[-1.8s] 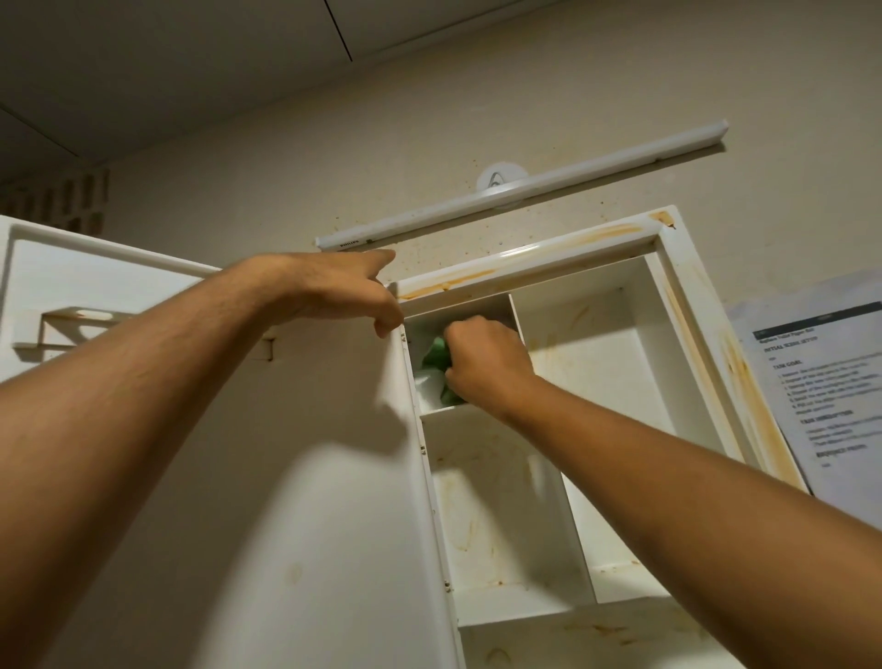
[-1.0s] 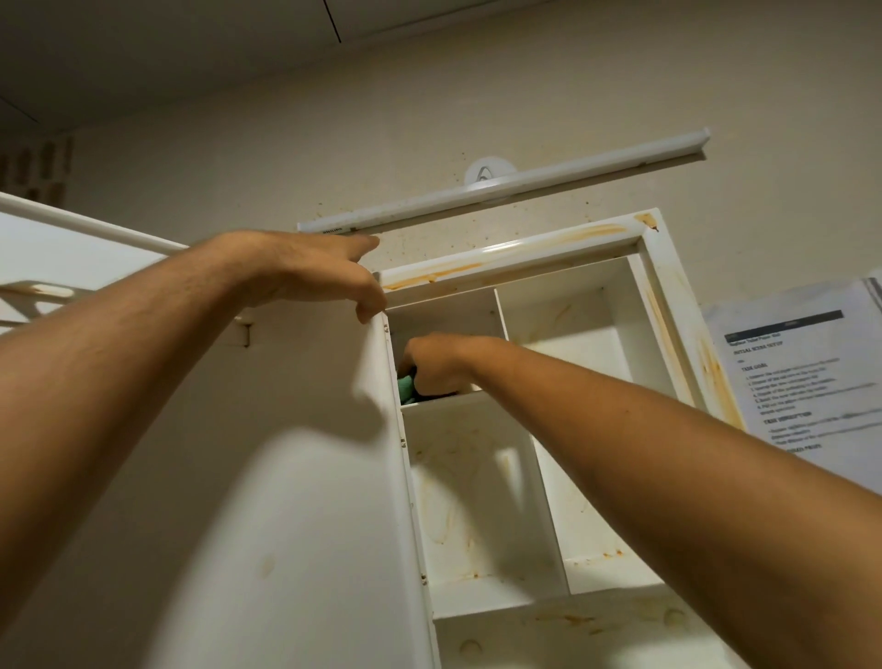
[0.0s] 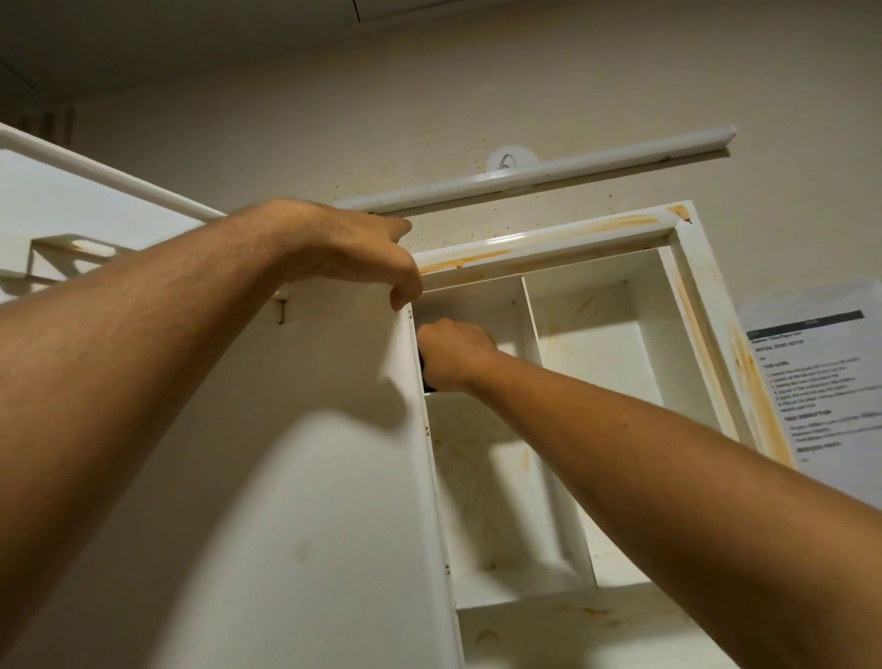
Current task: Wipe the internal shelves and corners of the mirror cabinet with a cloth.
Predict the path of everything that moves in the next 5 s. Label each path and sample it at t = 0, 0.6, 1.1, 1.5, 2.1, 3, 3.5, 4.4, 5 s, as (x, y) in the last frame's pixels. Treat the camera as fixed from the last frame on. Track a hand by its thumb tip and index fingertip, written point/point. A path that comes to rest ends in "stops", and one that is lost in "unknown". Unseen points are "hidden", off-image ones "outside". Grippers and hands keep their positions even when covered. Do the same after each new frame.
green cleaning cloth: (423, 375) (437, 380) (469, 350) (477, 301) (426, 342) (461, 330) (432, 349) (428, 340) (458, 376)
left hand: (409, 304)/(404, 245) (407, 303)/(409, 243) (407, 305)/(403, 262) (408, 305)/(405, 264) (407, 305)/(409, 244) (407, 310)/(409, 256) stops
right hand: (425, 370)/(427, 363) (418, 379)/(415, 366) (468, 329)/(460, 322) (476, 340)/(476, 326) (432, 351)/(423, 339) (466, 345)/(465, 335) (448, 352)/(439, 351) (453, 344)/(438, 336) (472, 369)/(468, 367)

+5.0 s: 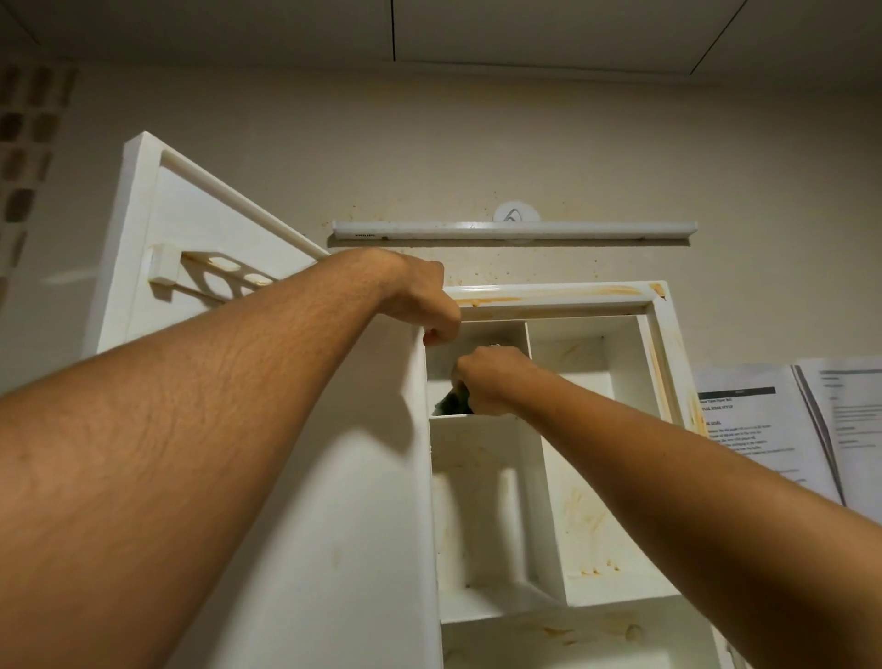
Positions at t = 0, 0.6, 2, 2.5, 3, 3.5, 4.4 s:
green cleaning cloth: (455, 401) (439, 396) (618, 355) (578, 337) (538, 370) (566, 346) (527, 372)
left hand: (438, 338)/(435, 296) (435, 340)/(434, 292) (496, 442)/(490, 377) (543, 444)/(504, 368) (549, 446)/(521, 389) (556, 399)/(523, 414) (488, 376)/(488, 357)
right hand: (469, 397)/(465, 394) (452, 406)/(447, 411) (642, 346)/(627, 321) (591, 352)/(590, 339) (542, 382)/(535, 363) (572, 365)/(566, 345) (550, 407)/(535, 363)

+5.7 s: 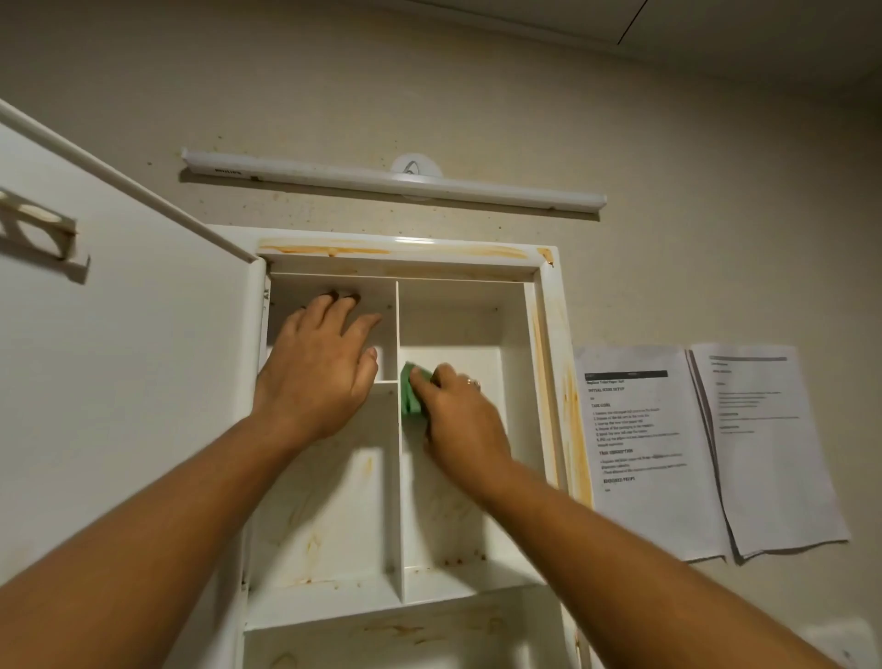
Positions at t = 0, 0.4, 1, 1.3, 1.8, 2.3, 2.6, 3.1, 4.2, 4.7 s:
green cleaning cloth: (413, 389) (435, 445) (425, 543) (434, 347) (446, 525) (491, 446) (522, 492) (464, 410) (460, 558) (460, 557)
left hand: (369, 349)/(366, 321) (371, 351)/(364, 322) (371, 353)/(361, 319) (369, 354)/(361, 317) (366, 356)/(359, 319) (361, 358)/(355, 320) (362, 359)/(355, 321) (362, 360)/(354, 324) (364, 363)/(352, 338) (364, 363)/(353, 326)
right hand: (431, 421)/(415, 375) (437, 422)/(426, 408) (437, 548)/(420, 527) (445, 346)/(446, 339) (465, 516)/(456, 510) (509, 484)/(495, 490) (492, 535)/(492, 530) (490, 426)/(463, 405) (482, 555)/(475, 557) (472, 565)/(466, 561)

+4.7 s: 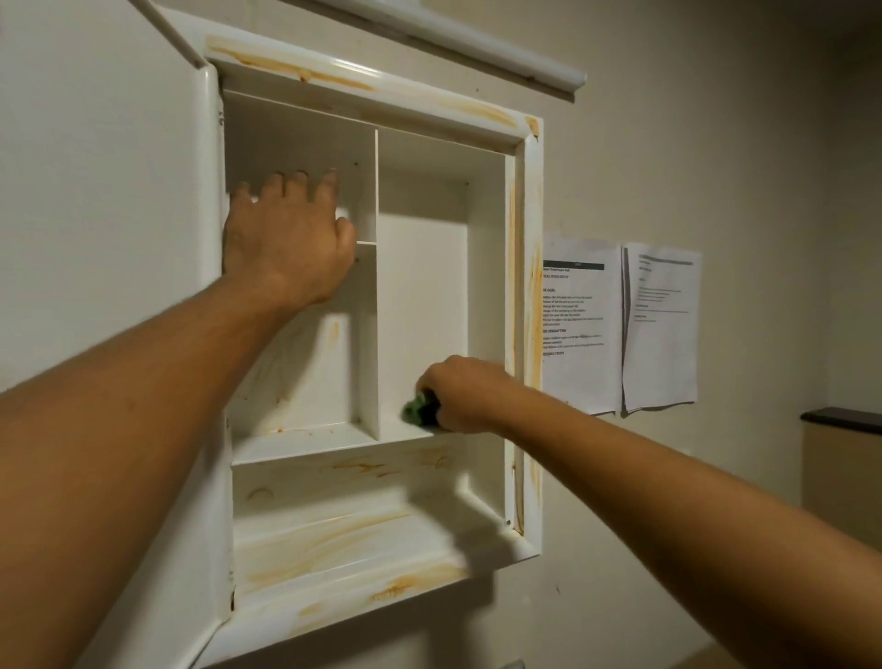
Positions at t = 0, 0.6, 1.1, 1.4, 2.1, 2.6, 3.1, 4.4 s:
green cleaning cloth: (422, 408) (400, 416) (392, 409) (377, 402) (375, 402) (382, 385) (400, 415) (473, 416)
right hand: (432, 414)/(426, 411) (399, 433)/(386, 424) (394, 427)/(388, 423) (388, 416)/(388, 407) (390, 406)/(393, 398) (390, 401)/(375, 401) (402, 430)/(388, 424) (459, 406)/(451, 405)

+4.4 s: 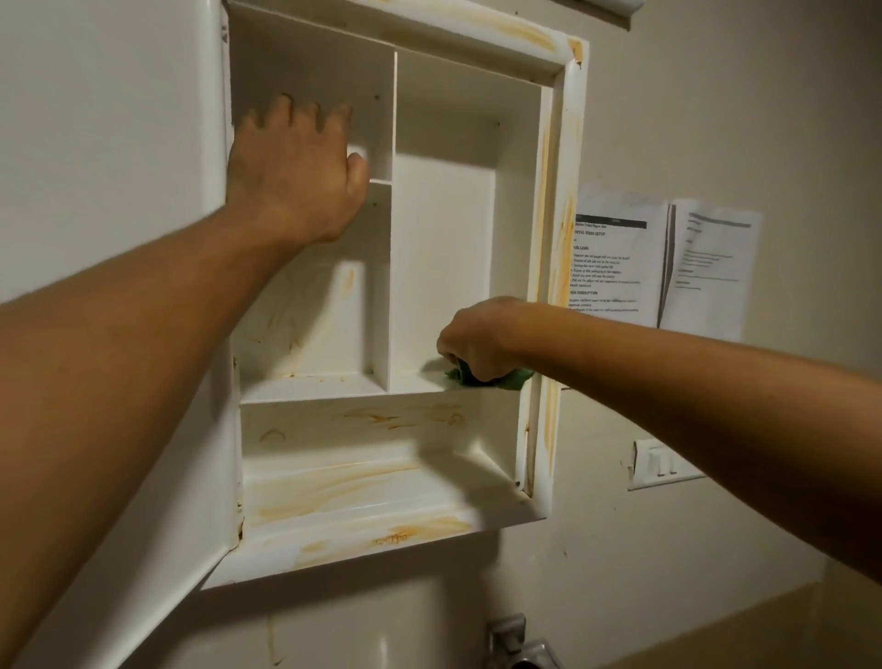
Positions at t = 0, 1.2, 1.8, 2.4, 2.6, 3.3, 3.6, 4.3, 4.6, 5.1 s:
green cleaning cloth: (489, 377) (442, 283) (492, 238) (502, 219) (485, 284) (493, 331) (508, 206) (498, 237) (484, 376) (495, 331)
right hand: (475, 365)/(467, 363) (456, 281)/(444, 261) (495, 236)/(499, 221) (507, 219)/(498, 221) (499, 319)/(500, 323) (498, 372)/(493, 373) (522, 213)/(507, 219) (502, 246)/(499, 248) (504, 371)/(495, 383) (506, 368)/(494, 375)

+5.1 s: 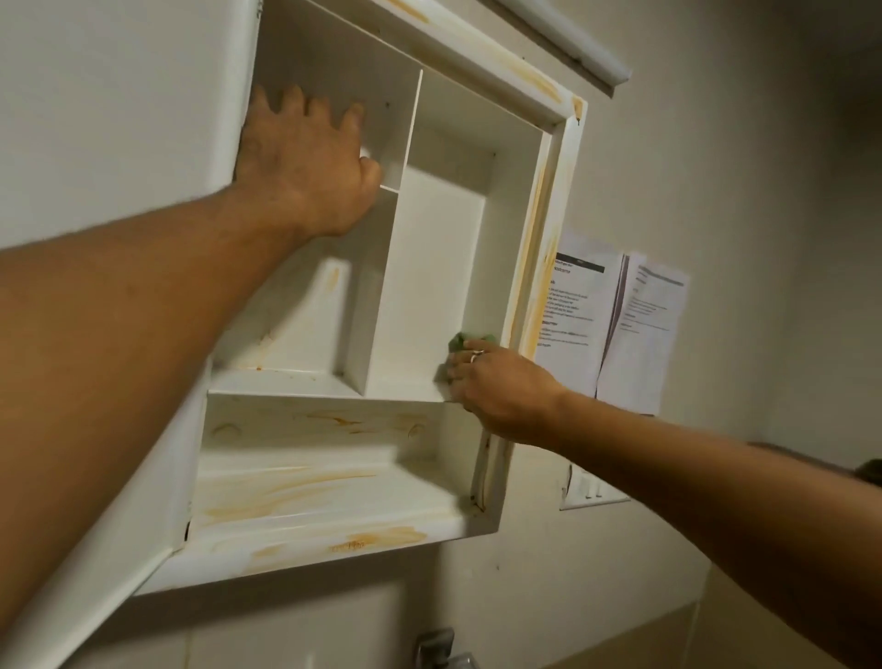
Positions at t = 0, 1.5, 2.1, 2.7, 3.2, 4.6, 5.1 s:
green cleaning cloth: (469, 346) (398, 337) (408, 368) (387, 350) (383, 353) (407, 270) (397, 241)
right hand: (476, 383)/(461, 388) (416, 323)/(393, 313) (423, 366)/(418, 358) (382, 360)/(380, 341) (389, 354)/(379, 337) (418, 227)/(403, 221) (410, 222)/(394, 222)

